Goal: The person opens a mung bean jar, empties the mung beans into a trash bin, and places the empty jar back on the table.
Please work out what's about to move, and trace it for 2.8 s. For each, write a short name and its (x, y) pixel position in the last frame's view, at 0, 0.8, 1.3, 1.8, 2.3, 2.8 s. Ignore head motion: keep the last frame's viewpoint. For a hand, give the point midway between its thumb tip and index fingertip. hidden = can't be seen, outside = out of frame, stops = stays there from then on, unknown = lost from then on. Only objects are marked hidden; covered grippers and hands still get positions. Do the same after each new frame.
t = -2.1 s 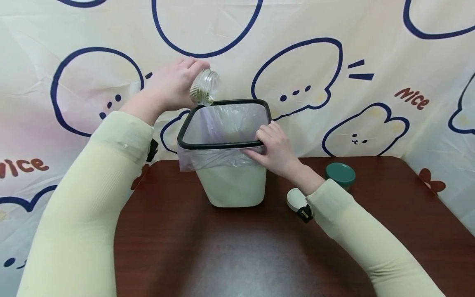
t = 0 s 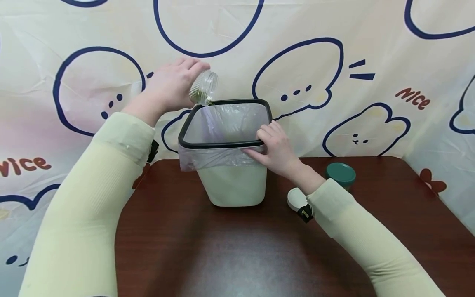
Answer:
clear ribbed jar: (203, 87) (204, 84) (203, 84) (201, 84) (201, 87) (199, 78)

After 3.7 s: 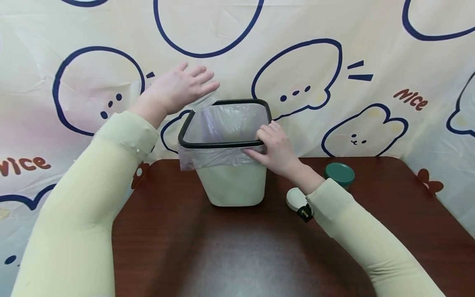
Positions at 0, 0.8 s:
clear ribbed jar: (201, 95) (205, 84)
left hand: (196, 87) (200, 73)

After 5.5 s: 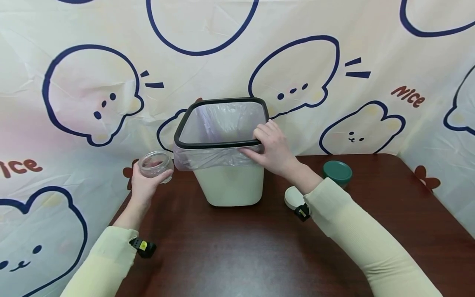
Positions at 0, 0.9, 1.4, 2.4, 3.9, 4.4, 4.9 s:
clear ribbed jar: (156, 167) (167, 188) (170, 194) (172, 200) stops
left hand: (152, 163) (164, 187) (167, 193) (168, 201) (150, 178) (150, 169) (161, 170)
right hand: (244, 148) (245, 148) (245, 148) (245, 148) (247, 134) (271, 134) (299, 150)

